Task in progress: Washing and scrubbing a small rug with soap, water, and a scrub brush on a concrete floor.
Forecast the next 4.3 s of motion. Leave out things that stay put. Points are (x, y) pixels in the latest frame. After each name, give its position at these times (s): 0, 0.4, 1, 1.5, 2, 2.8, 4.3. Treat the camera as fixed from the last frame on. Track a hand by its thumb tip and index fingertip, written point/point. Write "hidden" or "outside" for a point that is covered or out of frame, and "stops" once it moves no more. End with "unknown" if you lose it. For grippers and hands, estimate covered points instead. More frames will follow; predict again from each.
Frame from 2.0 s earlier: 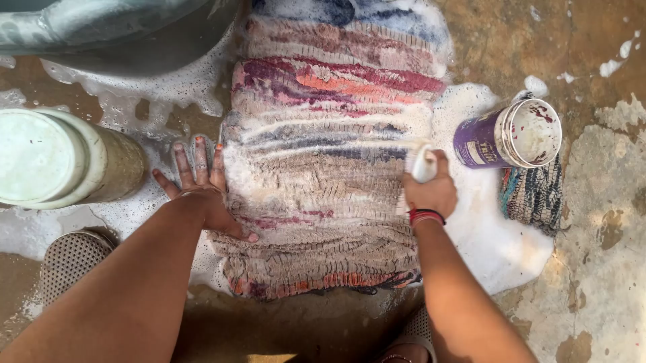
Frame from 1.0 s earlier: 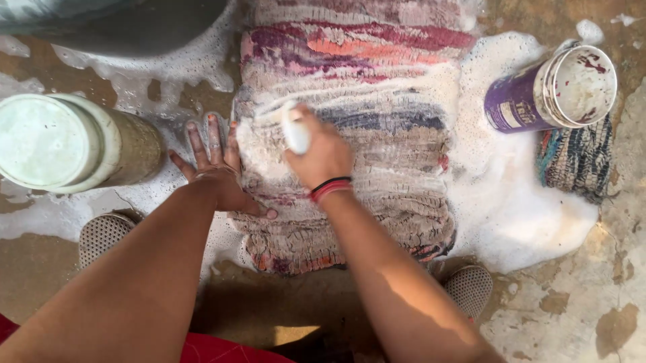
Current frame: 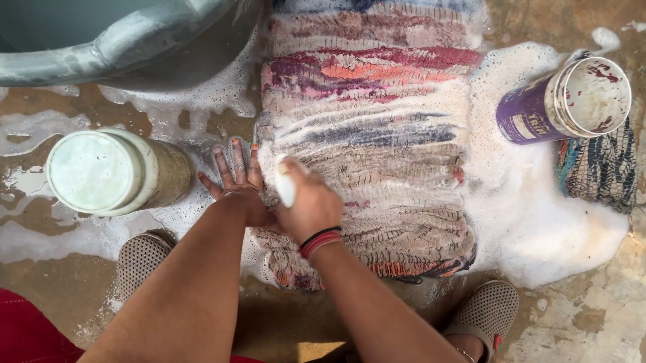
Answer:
white scrub brush with pink handle: (286, 186) (451, 148) (437, 144) (471, 129) (448, 114) (387, 105) (415, 167)
left hand: (288, 234)/(259, 156) (292, 236)/(252, 148) (289, 235)/(250, 152) (290, 233)/(252, 150) (290, 233)/(254, 149) (289, 235)/(252, 150) (282, 236)/(254, 193)
right hand: (286, 205)/(285, 165) (432, 162)/(461, 129) (415, 158)/(444, 126) (445, 141)/(472, 109) (428, 121)/(457, 94) (371, 124)/(394, 89) (398, 185)/(401, 147)

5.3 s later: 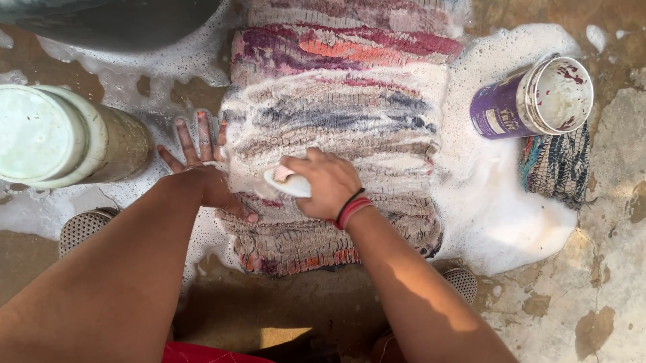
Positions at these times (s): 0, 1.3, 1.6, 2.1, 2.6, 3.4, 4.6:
white scrub brush with pink handle: (292, 184) (384, 139) (316, 142) (437, 119) (387, 142) stops
purple and white plastic container: (532, 101) (532, 101) (532, 101) (532, 101) (534, 96) outside outside
left hand: (251, 217)/(219, 131) (254, 218)/(220, 143) (253, 221)/(223, 165) (255, 211)/(224, 149) (256, 212)/(230, 154) (253, 216)/(222, 116) (250, 214)/(221, 118)
right hand: (304, 198)/(286, 164) (371, 151)/(390, 118) (308, 163)/(321, 121) (421, 128)/(444, 99) (578, 108)/(558, 133) (496, 21)/outside outside

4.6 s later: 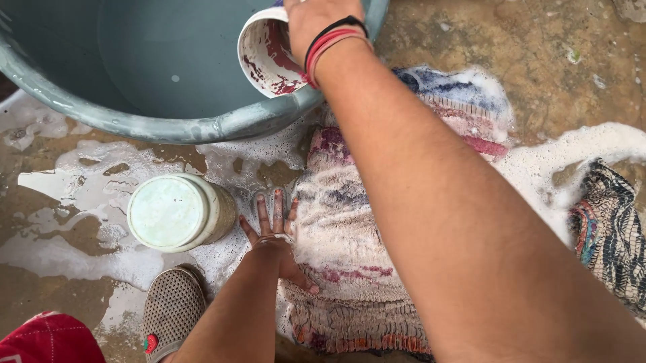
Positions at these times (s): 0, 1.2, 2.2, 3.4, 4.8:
purple and white plastic container: (288, 45) hidden (505, 157) (571, 214) (571, 214)
left hand: (311, 294)/(293, 204) (307, 288)/(288, 202) (309, 290)/(290, 198) (309, 292)/(289, 203) (307, 289)/(279, 241)

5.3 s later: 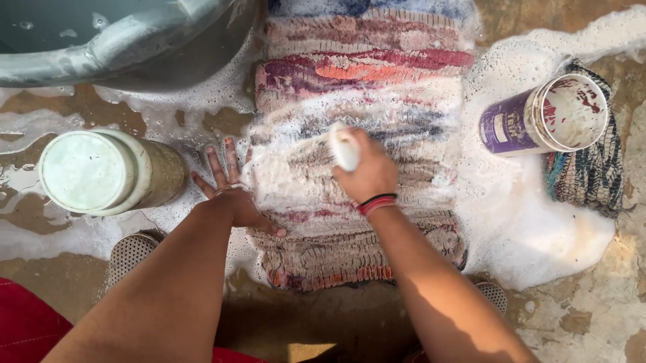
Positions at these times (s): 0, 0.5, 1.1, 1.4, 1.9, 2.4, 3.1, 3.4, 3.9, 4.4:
white scrub brush with pink handle: (345, 151) (294, 159) (295, 134) (408, 118) (439, 112) (407, 152) (430, 160) (329, 183) (264, 192) (254, 183)
left hand: (279, 243)/(251, 197) (279, 239)/(259, 185) (282, 241)/(250, 206) (279, 246)/(246, 204) (282, 242)/(251, 206) (281, 241)/(249, 201) (280, 244)/(250, 205) (277, 241)/(254, 200) (273, 238)/(254, 206) (278, 238)/(247, 210)
right hand: (339, 174)/(352, 142) (297, 182)/(302, 143) (295, 154)/(306, 118) (384, 135)/(409, 109) (407, 123)/(436, 100) (385, 164)/(409, 134) (409, 177)/(434, 152) (324, 201)/(332, 165) (290, 199)/(292, 162) (273, 195)/(277, 156)

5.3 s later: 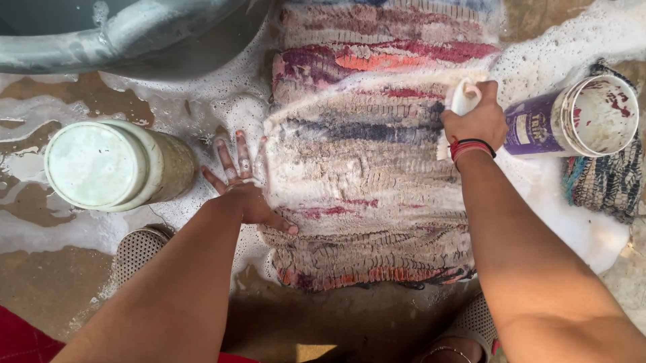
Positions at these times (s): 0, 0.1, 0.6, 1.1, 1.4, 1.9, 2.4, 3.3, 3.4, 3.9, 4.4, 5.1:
white scrub brush with pink handle: (461, 104) (427, 116) (453, 118) (440, 112) (295, 159) (350, 156) (440, 139) (517, 170) stops
multicolored striped woven rug: (373, 136) (373, 136) (373, 136) (373, 136) (373, 136) (373, 136) (373, 136) (371, 133) (372, 135) (387, 154) (499, 122) (359, 164)
left hand: (296, 235)/(259, 196) (295, 237)/(260, 195) (292, 232)/(258, 194) (289, 229)/(255, 192) (291, 236)/(255, 200) (294, 235)/(259, 188) (289, 233)/(253, 192) (300, 164)/(268, 139) (296, 153)/(271, 162) (309, 96)/(307, 98) outside (361, 149)/(347, 78)
right hand: (434, 117)/(465, 92) (402, 136)/(428, 106) (431, 127)/(460, 98) (411, 129)/(438, 101) (303, 174)/(314, 136) (344, 172)/(360, 139) (407, 156)/(434, 127) (433, 152)/(459, 125) (426, 154)/(472, 134) (458, 111)/(481, 111) (594, 34)/outside (369, 133)/(422, 112)

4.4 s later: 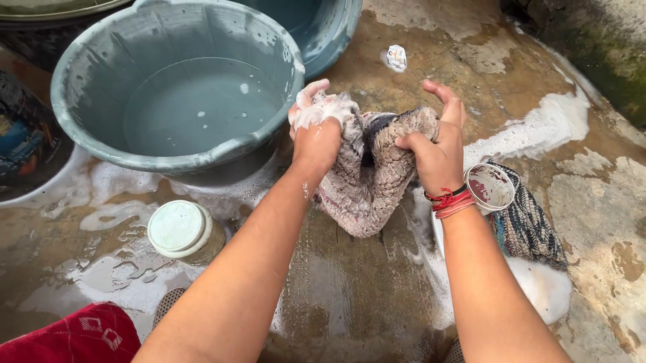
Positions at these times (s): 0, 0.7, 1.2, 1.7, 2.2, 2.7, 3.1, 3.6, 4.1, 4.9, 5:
multicolored striped woven rug: (371, 166) (336, 229) (340, 221) (345, 221) (345, 210) (344, 192) (342, 182) (343, 186) (345, 169) (343, 184) (338, 191)
left hand: (330, 119)/(325, 100) (340, 213)/(326, 171) (352, 197)/(332, 185) (352, 174)/(333, 179) (346, 193)/(330, 194) (345, 184)/(331, 167) (341, 139)/(328, 144) (316, 177)/(306, 176) (343, 182)/(336, 181) (323, 159)/(306, 176) (311, 169)/(303, 180)
right hand: (405, 137)/(423, 102) (346, 207)/(381, 193) (360, 205)/(374, 200) (360, 184)/(373, 177) (346, 207)/(360, 195) (347, 189)/(359, 177) (347, 154)/(358, 150) (386, 160)/(404, 165) (345, 187)/(356, 177) (345, 168)/(354, 168) (340, 183)/(343, 179)

